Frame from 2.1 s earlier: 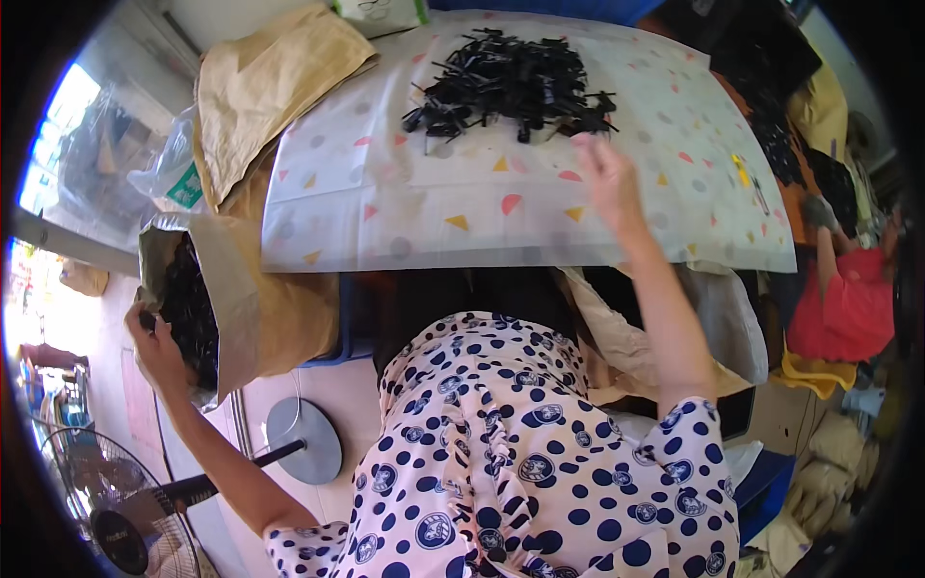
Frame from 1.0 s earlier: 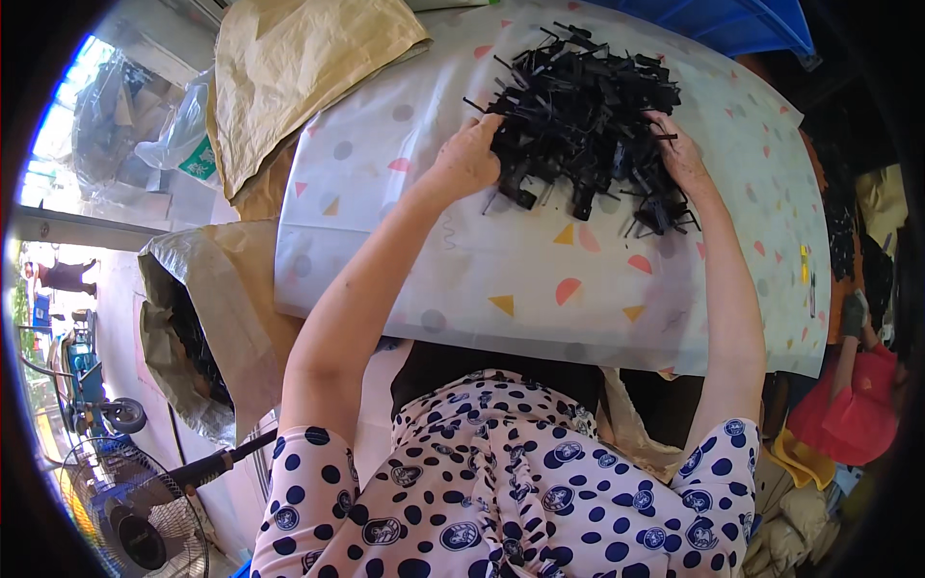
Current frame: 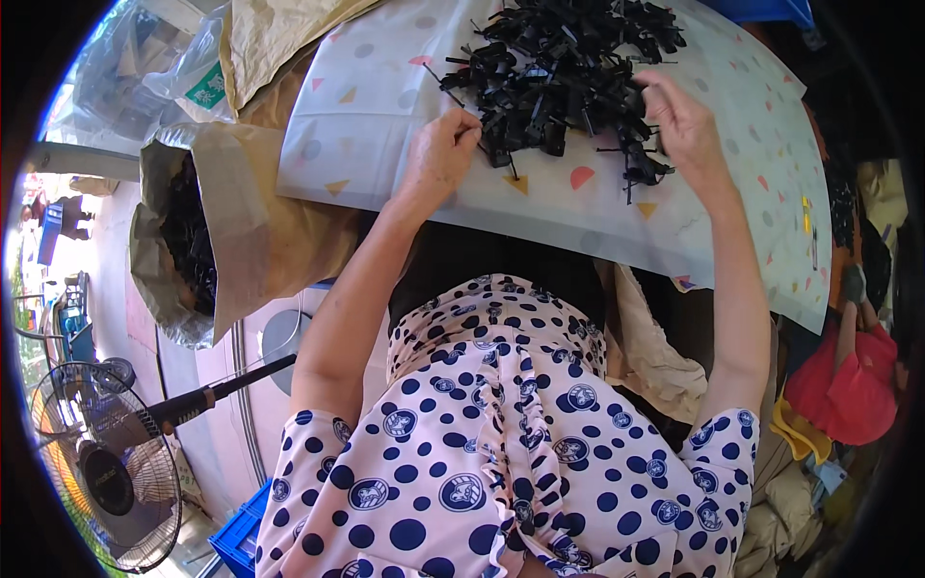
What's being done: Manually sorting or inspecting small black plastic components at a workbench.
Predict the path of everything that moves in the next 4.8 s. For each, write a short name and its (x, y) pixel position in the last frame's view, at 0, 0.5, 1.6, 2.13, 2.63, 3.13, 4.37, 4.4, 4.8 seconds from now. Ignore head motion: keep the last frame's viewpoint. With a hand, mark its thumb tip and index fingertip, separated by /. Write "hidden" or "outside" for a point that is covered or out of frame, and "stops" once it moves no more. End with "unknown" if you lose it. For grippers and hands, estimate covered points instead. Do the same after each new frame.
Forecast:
pile of black plastic parts: (567, 69) (544, 76) stops
small black plastic part: hidden (499, 142) (503, 149) (510, 174) (515, 221) (511, 225) (499, 245) (500, 246) (506, 255)
left hand: (476, 135)/(475, 125) (481, 133)/(482, 132) (484, 136)/(495, 152) (497, 166)/(506, 177) (504, 234)/(510, 213) (504, 244)/(513, 209) (490, 252)/(502, 214) (494, 255)/(505, 217) (510, 271)/(518, 241)
right hand: (653, 98)/(645, 80) (494, 156)/(514, 145) (515, 153)/(506, 137) (540, 178)/(517, 160) (539, 237)/(529, 204) (521, 233)/(505, 214) (522, 237)/(513, 230) (521, 237)/(512, 231) (515, 249)/(506, 253)

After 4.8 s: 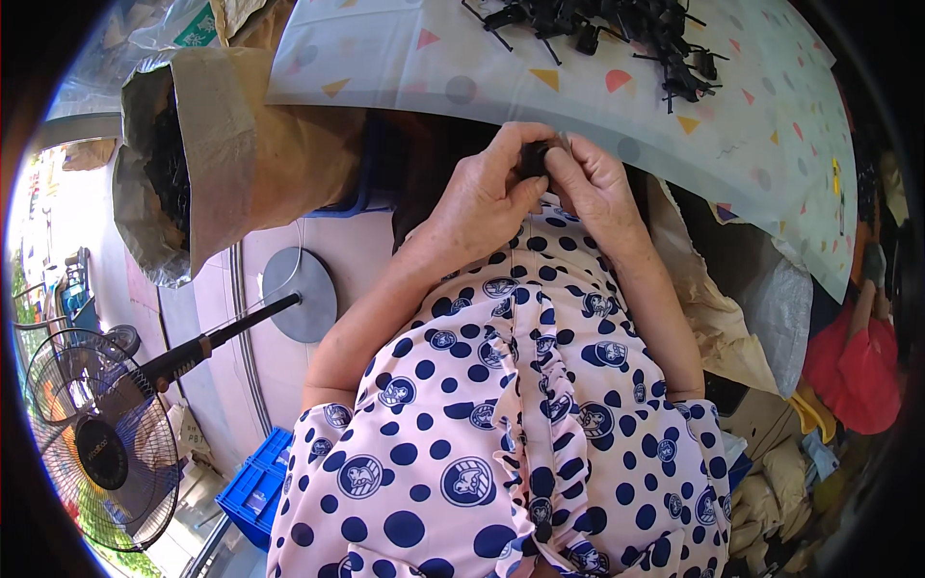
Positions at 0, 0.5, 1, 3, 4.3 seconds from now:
small black plastic part: hidden hidden hidden (523, 145) (547, 163)
small metal trimming blade: (564, 143) (531, 160) hidden (535, 139) (586, 144)
left hand: (540, 179)/(549, 144) (527, 180)/(526, 148) (516, 143)/(505, 144) (524, 160)/(523, 125) (543, 171)/(567, 148)
right hand: (547, 151)/(535, 158) (535, 165)/(525, 168) (548, 97)/(556, 94) (537, 148)/(528, 148) (557, 160)/(544, 148)

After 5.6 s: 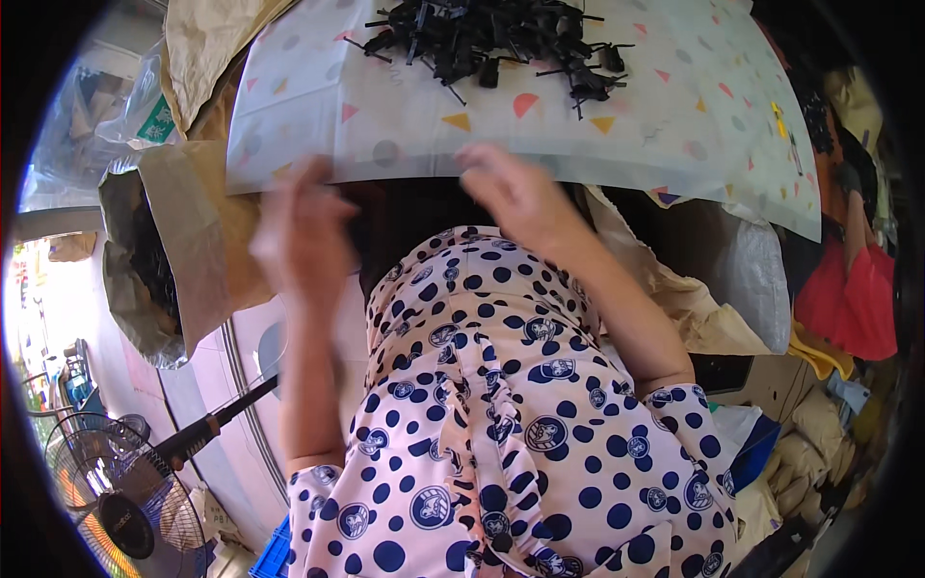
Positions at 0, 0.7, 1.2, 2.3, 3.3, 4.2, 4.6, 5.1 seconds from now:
small black plastic part: hidden hidden hidden (446, 198) (412, 195) (459, 214) (454, 193) (457, 194)
small metal trimming blade: hidden hidden (621, 41) (459, 197) hidden (490, 182) (472, 193) (463, 193)
left hand: (317, 194)/(319, 161) (143, 174)/(131, 157) (407, 143)/(393, 92) (465, 216)/(455, 188) (411, 190)/(417, 160) (466, 228)/(476, 187) (455, 209)/(456, 172) (456, 211)/(459, 172)
right hand: (481, 169)/(475, 151) (621, 69)/(615, 72) (596, 46)/(590, 46) (472, 194)/(461, 204) (472, 192)/(461, 191) (466, 207)/(455, 194) (484, 187)/(455, 189) (468, 197)/(447, 185)

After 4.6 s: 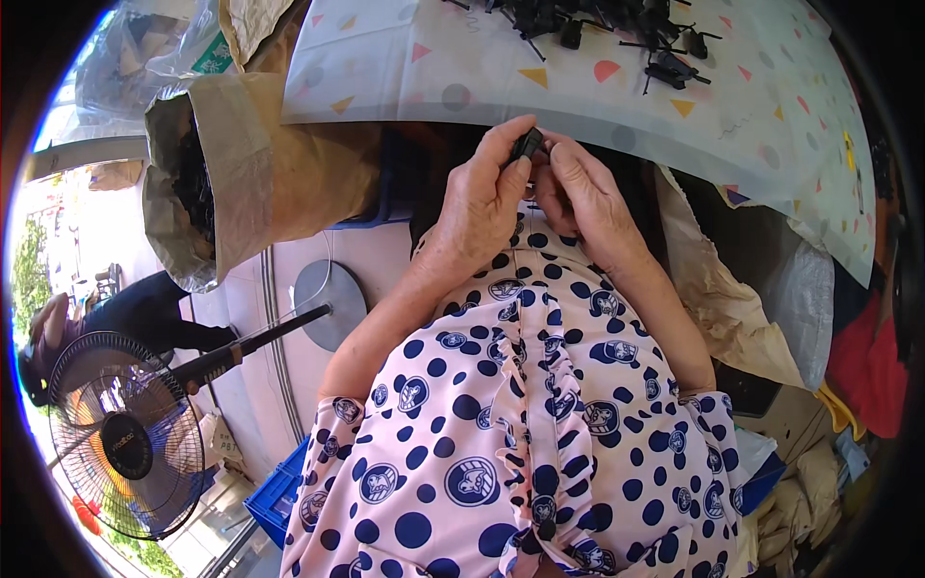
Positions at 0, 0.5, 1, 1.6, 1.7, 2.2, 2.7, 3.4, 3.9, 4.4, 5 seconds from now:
small black plastic part: (526, 147) (529, 149) (515, 147) (524, 190) hidden hidden hidden hidden hidden hidden hidden
small black plastic part: (695, 43) (695, 43) (695, 43) (708, 51) (660, 68) (517, 133) (511, 135) (514, 142) (514, 140) (492, 135) (516, 155)
small metal trimming blade: (545, 150) (535, 150) (612, 110) (707, 73) (722, 68) (560, 125) (529, 141) (522, 143) (517, 144) (517, 142) (553, 133)
left hand: (525, 164)/(531, 127) (525, 166)/(534, 127) (516, 160)/(527, 127) (534, 145)/(543, 149) (551, 150)/(556, 127) (535, 166)/(508, 109) (516, 159)/(504, 115) (513, 158)/(515, 117) (507, 160)/(512, 115) (499, 152)/(495, 118) (511, 157)/(520, 125)
right hand: (559, 145)/(527, 144) (539, 153)/(518, 139) (617, 121)/(621, 90) (727, 61)/(719, 63) (698, 69)/(686, 72) (540, 139)/(534, 150) (535, 134)/(521, 131) (527, 140)/(505, 127) (519, 145)/(502, 129) (517, 147)/(500, 138) (531, 140)/(525, 145)

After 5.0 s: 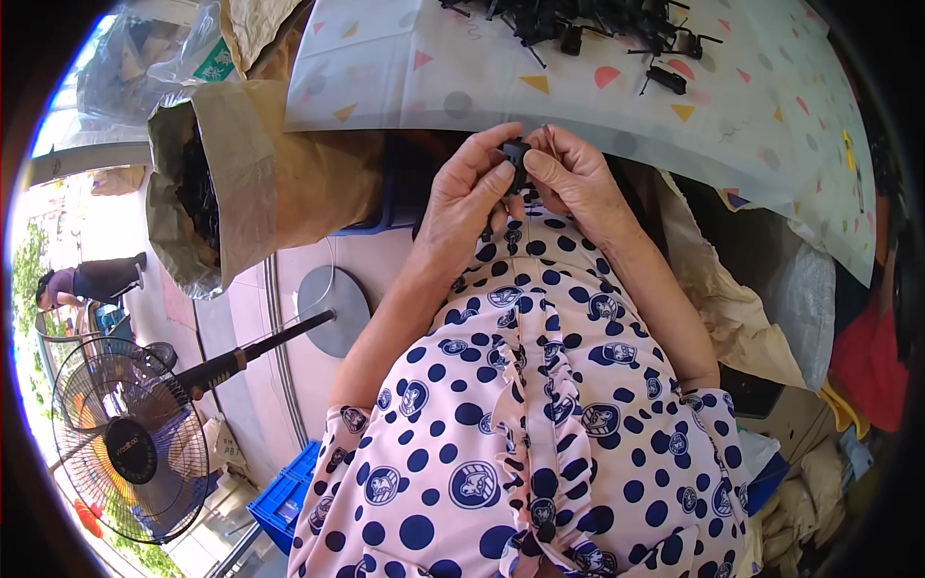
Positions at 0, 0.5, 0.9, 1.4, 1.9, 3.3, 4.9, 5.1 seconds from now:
small black plastic part: (515, 163) (492, 168) (486, 176) (285, 123) hidden hidden hidden hidden
small black plastic part: (666, 79) (666, 79) (666, 79) (666, 79) (690, 83) (507, 175) (532, 183) (523, 188)
small metal trimming blade: (551, 140) (512, 168) (497, 176) hidden hidden (530, 175) (567, 155) (563, 158)
left hand: (509, 165)/(518, 133) (508, 185)/(505, 149) (500, 190)/(494, 163) (318, 129)/(295, 105) (190, 136)/(171, 131) (533, 196)/(518, 156) (540, 194)/(554, 156) (533, 195)/(545, 152)
right hand: (529, 148)/(524, 152) (519, 167)/(511, 179) (505, 180)/(499, 183) (604, 112)/(601, 91) (697, 102)/(696, 87) (537, 180)/(531, 181) (544, 168)/(530, 162) (541, 163)/(525, 162)

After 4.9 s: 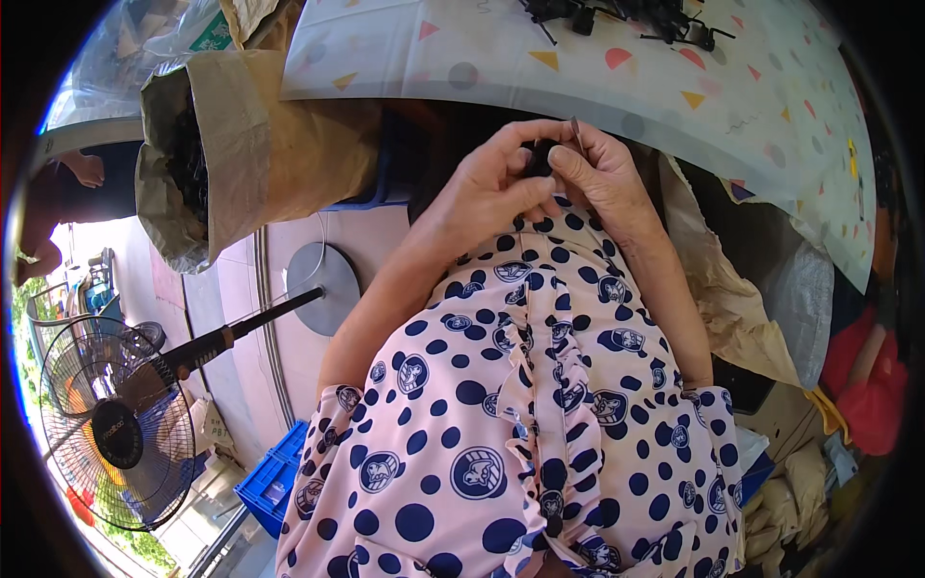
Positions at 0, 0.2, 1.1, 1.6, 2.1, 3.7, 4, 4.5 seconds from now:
small black plastic part: (699, 36) (699, 36) (699, 36) (699, 36) (713, 43) (533, 149) (534, 154) (534, 140)
small metal trimming blade: (577, 133) (572, 136) (534, 141) hidden hidden hidden (548, 153) (552, 137)
left hand: (547, 171)/(563, 133) (540, 171)/(553, 129) (526, 160)/(541, 119) (529, 141)/(539, 145) (550, 129)/(569, 100) (565, 174)/(567, 136) (550, 174)/(551, 137) (540, 154)/(542, 114)
right hand: (552, 145)/(537, 138) (550, 139)/(532, 138) (539, 144)/(521, 134) (718, 38)/(723, 30) (727, 65)/(730, 78) (570, 152)/(557, 162) (555, 159)/(549, 160) (558, 144)/(546, 143)

